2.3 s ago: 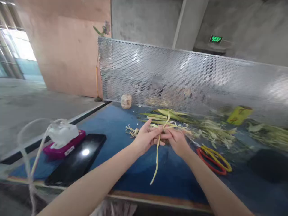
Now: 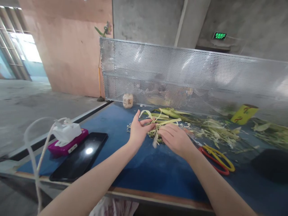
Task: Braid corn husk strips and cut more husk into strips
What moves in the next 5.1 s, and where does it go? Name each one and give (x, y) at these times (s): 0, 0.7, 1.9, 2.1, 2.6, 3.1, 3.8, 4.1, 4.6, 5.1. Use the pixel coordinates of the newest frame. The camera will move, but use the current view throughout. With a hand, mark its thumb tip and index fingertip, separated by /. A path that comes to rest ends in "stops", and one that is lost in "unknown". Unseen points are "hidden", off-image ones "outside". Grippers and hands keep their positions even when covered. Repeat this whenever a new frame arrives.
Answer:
pale green corn husk braid with loose strip ends: (156, 124) (162, 127) (159, 127) (160, 128) (163, 132) (161, 128) (163, 132) (162, 133) stops
left hand: (156, 124)/(139, 111) (161, 128)/(144, 111) (161, 128)/(143, 114) (162, 131)/(145, 116) (165, 138)/(151, 117) (162, 130)/(151, 114) (164, 134)/(151, 115) (164, 138)/(152, 117) (162, 133)/(153, 121) (161, 132)/(154, 119)
right hand: (162, 136)/(156, 134) (162, 127)/(160, 124) (166, 128)/(159, 120) (166, 130)/(160, 126) (161, 131)/(180, 108) (165, 129)/(165, 128) (168, 125)/(168, 124) (167, 126)/(166, 128) (165, 132)/(168, 137) (162, 138)/(164, 141)

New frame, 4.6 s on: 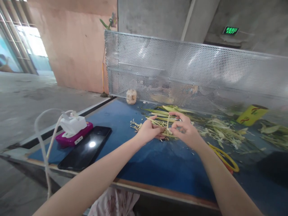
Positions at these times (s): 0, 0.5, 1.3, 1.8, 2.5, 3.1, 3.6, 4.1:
pale green corn husk braid with loose strip ends: (166, 130) (165, 130) (164, 128) (164, 128) (165, 127) (162, 125) stops
left hand: (166, 129)/(157, 117) (165, 129)/(158, 115) (164, 130)/(158, 114) (165, 130)/(160, 115) (164, 129)/(157, 112) (163, 127)/(160, 119) (162, 127)/(159, 121) (165, 127)/(161, 122)
right hand: (169, 128)/(172, 134) (166, 134)/(168, 138) (166, 132)/(168, 136) (165, 132)/(168, 135) (165, 130)/(167, 131) (164, 129)/(163, 124) (165, 128)/(163, 127) (165, 128)/(162, 124)

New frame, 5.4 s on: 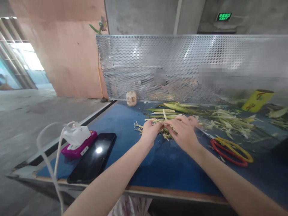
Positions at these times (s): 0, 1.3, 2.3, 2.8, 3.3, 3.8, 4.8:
pale green corn husk braid with loose strip ends: (164, 122) (168, 124) (169, 122) (171, 120) (173, 120) (171, 122) (177, 132)
left hand: (165, 123)/(162, 121) (163, 119)/(154, 113) (164, 117)/(154, 109) (171, 120)/(160, 111) (175, 125)/(163, 105) (174, 124)/(162, 107) (181, 137)/(177, 125)
right hand: (167, 126)/(164, 124) (163, 128)/(165, 121) (168, 124)/(164, 116) (173, 118)/(171, 119) (176, 117)/(171, 118) (174, 118)/(163, 120) (176, 120)/(179, 123)

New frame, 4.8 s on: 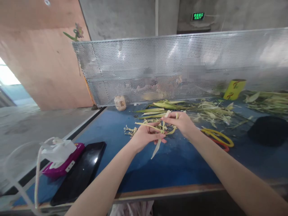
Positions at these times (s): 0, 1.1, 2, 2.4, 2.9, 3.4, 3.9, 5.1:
pale green corn husk braid with loose strip ends: (162, 131) (155, 124) (156, 125) (154, 125) (157, 123) stops
left hand: (166, 135)/(164, 124) (148, 115)/(152, 114) (156, 122)/(146, 107) (152, 118)/(145, 105) (160, 125)/(144, 107) (159, 125)/(151, 115) (160, 129)/(153, 117) (158, 124)/(151, 113)
right hand: (160, 119)/(164, 122) (153, 124)/(149, 123) (154, 125)/(154, 131) (153, 125)/(154, 130) (156, 121)/(157, 126) (156, 122)/(153, 125) (156, 124)/(158, 124) (159, 118)/(151, 116)

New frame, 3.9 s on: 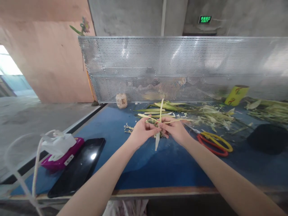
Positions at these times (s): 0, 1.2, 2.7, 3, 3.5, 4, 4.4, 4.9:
pale green corn husk braid with loose strip ends: (160, 124) (159, 125) (156, 125) (155, 126) (154, 126) (152, 128) (156, 123) (156, 122)
left hand: (161, 129)/(154, 116) (160, 124)/(153, 112) (155, 118)/(151, 107) (153, 117)/(148, 109) (155, 120)/(139, 112) (153, 117)/(135, 109) (159, 124)/(144, 109) (158, 122)/(145, 109)
right hand: (157, 124)/(159, 124) (161, 118)/(152, 116) (154, 124)/(154, 129) (153, 127)/(155, 132) (152, 128)/(151, 135) (151, 128)/(150, 135) (159, 119)/(152, 117) (159, 119)/(151, 122)

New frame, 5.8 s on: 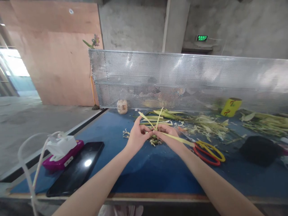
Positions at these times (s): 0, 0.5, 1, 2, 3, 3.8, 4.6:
left hand: (155, 131)/(143, 115) (159, 135)/(150, 120) (154, 127)/(145, 114) (156, 132)/(148, 119) (158, 130)/(146, 115) (157, 130)/(149, 115) (160, 132)/(153, 118)
right hand: (153, 131)/(153, 130) (156, 126)/(157, 131) (154, 129)/(156, 133) (154, 130)/(155, 131) (157, 126)/(156, 123) (159, 127)/(165, 122) (158, 128)/(160, 131)

